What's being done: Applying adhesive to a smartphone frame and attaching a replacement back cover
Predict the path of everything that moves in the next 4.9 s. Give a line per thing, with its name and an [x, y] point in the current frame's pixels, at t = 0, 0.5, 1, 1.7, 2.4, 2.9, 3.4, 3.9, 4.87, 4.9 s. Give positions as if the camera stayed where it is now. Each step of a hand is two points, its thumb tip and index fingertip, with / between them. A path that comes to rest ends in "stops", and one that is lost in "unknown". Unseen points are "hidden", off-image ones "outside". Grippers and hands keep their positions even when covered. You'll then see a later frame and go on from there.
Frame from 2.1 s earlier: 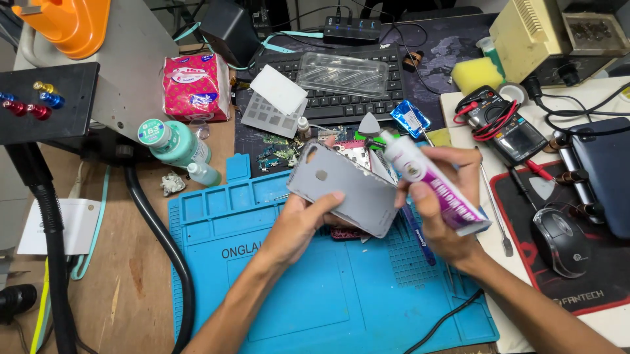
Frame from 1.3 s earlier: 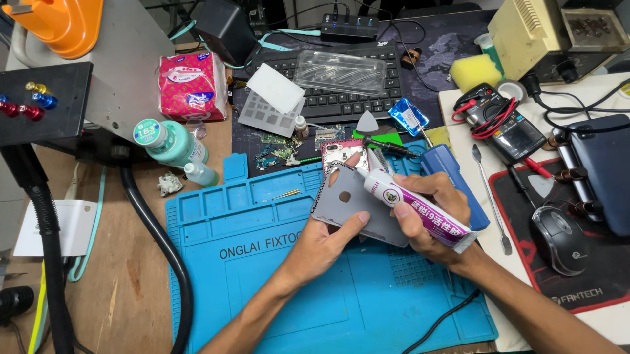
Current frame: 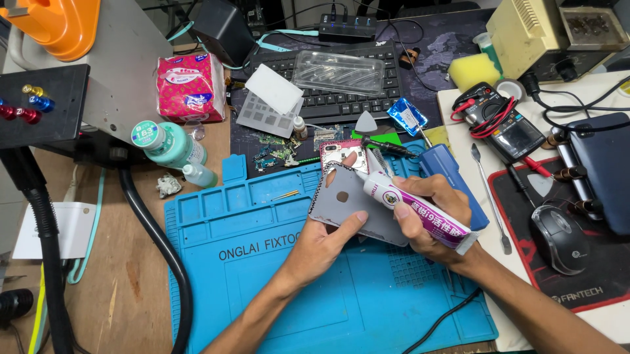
gray phone back cover: [361, 206] [360, 205] [357, 202] [354, 199] [350, 196] [347, 194] [345, 193] [342, 191] [337, 188] [337, 188]
purple and white glue tube: [419, 212] [421, 213] [423, 212] [425, 211] [426, 210] [427, 210] [429, 208] [430, 208] stops
left hand: [366, 211]/[354, 155] [366, 210]/[353, 155] [365, 208]/[351, 153] [358, 202]/[351, 158] [349, 196]/[346, 162] [347, 198]/[334, 147] [345, 196]/[326, 141] [341, 195]/[321, 139] [336, 192]/[311, 135] [335, 192]/[311, 135]
right hand: [401, 200]/[402, 188] [400, 197]/[402, 188] [401, 197]/[403, 187] [404, 196]/[405, 189] [406, 195]/[407, 187] [407, 193]/[407, 185] [408, 192]/[410, 183] [410, 191]/[411, 184] stops

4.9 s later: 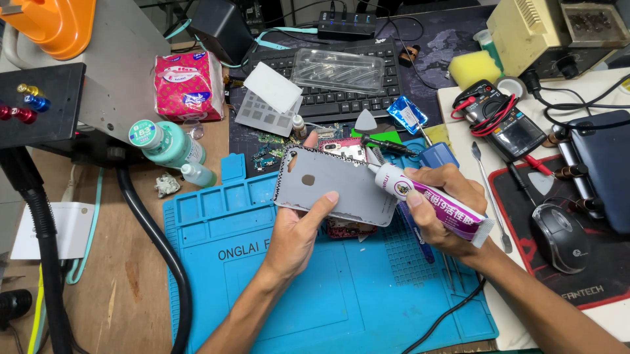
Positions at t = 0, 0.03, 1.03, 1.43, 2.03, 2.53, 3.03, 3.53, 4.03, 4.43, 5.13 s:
gray phone back cover: [336, 187] [336, 187] [329, 184] [326, 182] [323, 181] [320, 178] [315, 176] [311, 174] [317, 177] [320, 179] [322, 171]
purple and white glue tube: [433, 205] [433, 205] [435, 204] [436, 203] [440, 202] [438, 202] [441, 200] [445, 197] [441, 199] [438, 201] [429, 159]
left hand: [334, 191]/[310, 134] [334, 190]/[309, 133] [325, 188]/[297, 133] [322, 186]/[295, 132] [320, 186]/[291, 132] [315, 185]/[285, 132] [311, 183]/[277, 128] [310, 182]/[280, 131] [312, 183]/[283, 131] [316, 184]/[285, 131] [313, 184]/[301, 144]
right hand: [413, 189]/[415, 181] [413, 189]/[415, 181] [413, 187]/[417, 180] [415, 186]/[418, 177] [419, 184]/[424, 175] [417, 185]/[423, 179] [421, 183]/[424, 173] [421, 182]/[427, 168] [419, 180]/[423, 171] [415, 186]/[421, 175] [382, 185]/[420, 131]

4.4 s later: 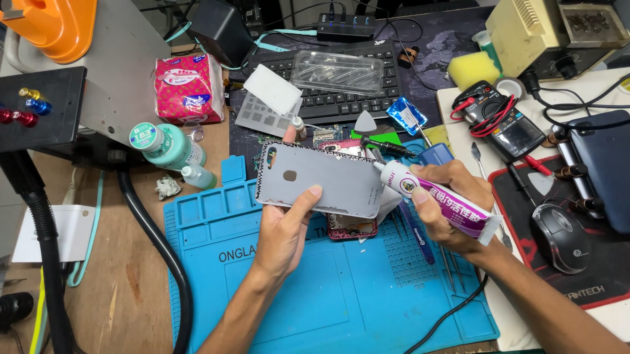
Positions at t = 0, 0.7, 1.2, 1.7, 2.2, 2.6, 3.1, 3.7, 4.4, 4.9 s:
gray phone back cover: [320, 180] [322, 172] [352, 200] [355, 228] [350, 224] [352, 229] [352, 229] [351, 228] stops
purple and white glue tube: [438, 202] [429, 159] [429, 148] [420, 171] [422, 202] [412, 213] [410, 212] [412, 211] [415, 208] [419, 207]
left hand: [317, 185]/[286, 132] [313, 185]/[301, 145] [335, 202]/[369, 200] [335, 211]/[357, 197] [359, 212]/[355, 163] [359, 220]/[362, 176] [359, 218]/[364, 177] [359, 218]/[361, 173] [357, 213]/[354, 161] [354, 211]/[348, 159]
right hand: [416, 186]/[421, 175] [383, 186]/[420, 132] [394, 172]/[414, 124] [392, 203]/[399, 152] [408, 202]/[406, 170] [399, 208]/[396, 187] [397, 207]/[391, 190] [402, 204]/[395, 192] [406, 200]/[397, 187] [407, 197]/[401, 185]

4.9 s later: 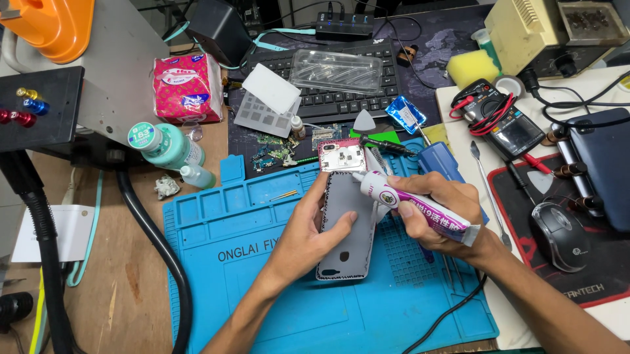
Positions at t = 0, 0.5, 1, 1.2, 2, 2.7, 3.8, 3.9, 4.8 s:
gray phone back cover: [348, 224] [345, 222] [343, 221] [341, 221] [338, 218] [335, 217] [348, 207] [352, 208] [374, 206]
purple and white glue tube: [418, 207] [421, 206] [423, 205] [425, 204] [428, 201] [430, 201] [461, 172] [462, 171] [399, 220]
left hand: [354, 212]/[348, 159] [352, 210]/[351, 167] [348, 208]/[347, 165] [348, 208]/[347, 166] [346, 205]/[345, 167] [343, 203]/[340, 166] [338, 196]/[335, 177] [340, 199]/[334, 178] [355, 211]/[363, 178]
right hand: [406, 198]/[400, 186] [409, 197]/[403, 183] [410, 193]/[404, 181] [411, 191]/[406, 179] [414, 189]/[409, 177] [416, 187]/[410, 175] [444, 169]/[451, 138] [444, 168]/[453, 137] [384, 217]/[385, 197]

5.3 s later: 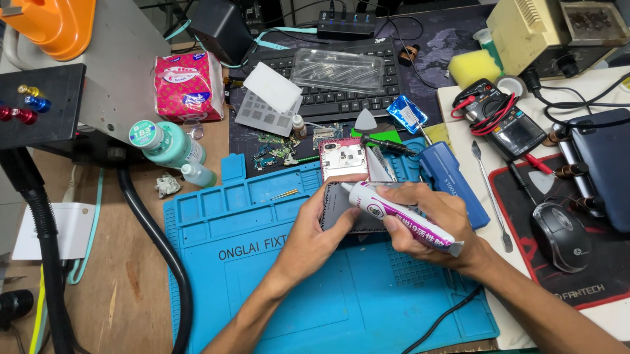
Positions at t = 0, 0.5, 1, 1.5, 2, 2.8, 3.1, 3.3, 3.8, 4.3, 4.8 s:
left hand: [356, 210]/[364, 177] [355, 210]/[362, 175] [354, 207]/[361, 173] [352, 206]/[359, 170] [356, 210]/[362, 173] [360, 213]/[367, 179] [357, 210]/[364, 175] [355, 209]/[362, 174] [349, 208]/[356, 171] [346, 203]/[351, 168] [351, 207]/[358, 170]
right hand: [388, 213]/[388, 196] [389, 212]/[388, 195] [391, 209]/[390, 196] [394, 207]/[394, 197] [390, 212]/[388, 199] [388, 217]/[385, 208] [390, 212]/[387, 205] [392, 209]/[388, 201] [395, 205]/[392, 198] stops

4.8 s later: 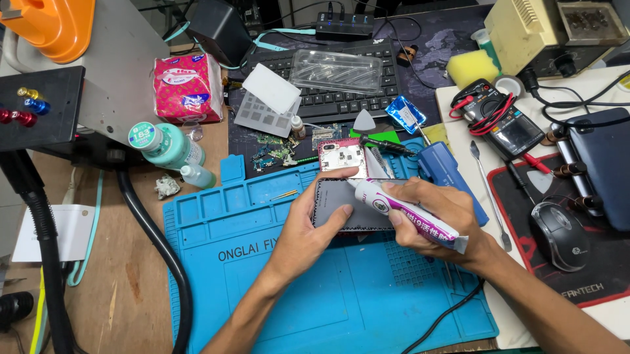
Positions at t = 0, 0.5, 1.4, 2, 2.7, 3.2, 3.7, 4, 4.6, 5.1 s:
gray phone back cover: [368, 205] [361, 200] [359, 198] [356, 197] [352, 195] [350, 194] [348, 193] [347, 192] [344, 191] [342, 190]
purple and white glue tube: [409, 215] [413, 212] [415, 210] [417, 208] [420, 205] [422, 204] [425, 202] [426, 202] [431, 200] [435, 198]
left hand: [350, 207]/[356, 170] [342, 203]/[347, 165] [339, 202]/[344, 165] [336, 200]/[340, 161] [332, 198]/[335, 158] [331, 198]/[331, 158] [330, 197]/[330, 156] [330, 196]/[330, 155] [326, 195]/[326, 154] [322, 194]/[322, 151]
right hand: [396, 205]/[392, 199] [400, 201]/[396, 195] [400, 200]/[398, 195] [405, 197]/[404, 192] [407, 194]/[406, 190] [407, 193]/[408, 187] [410, 192]/[412, 185] [412, 191]/[413, 185] [416, 188]/[417, 182] [419, 187]/[420, 176]

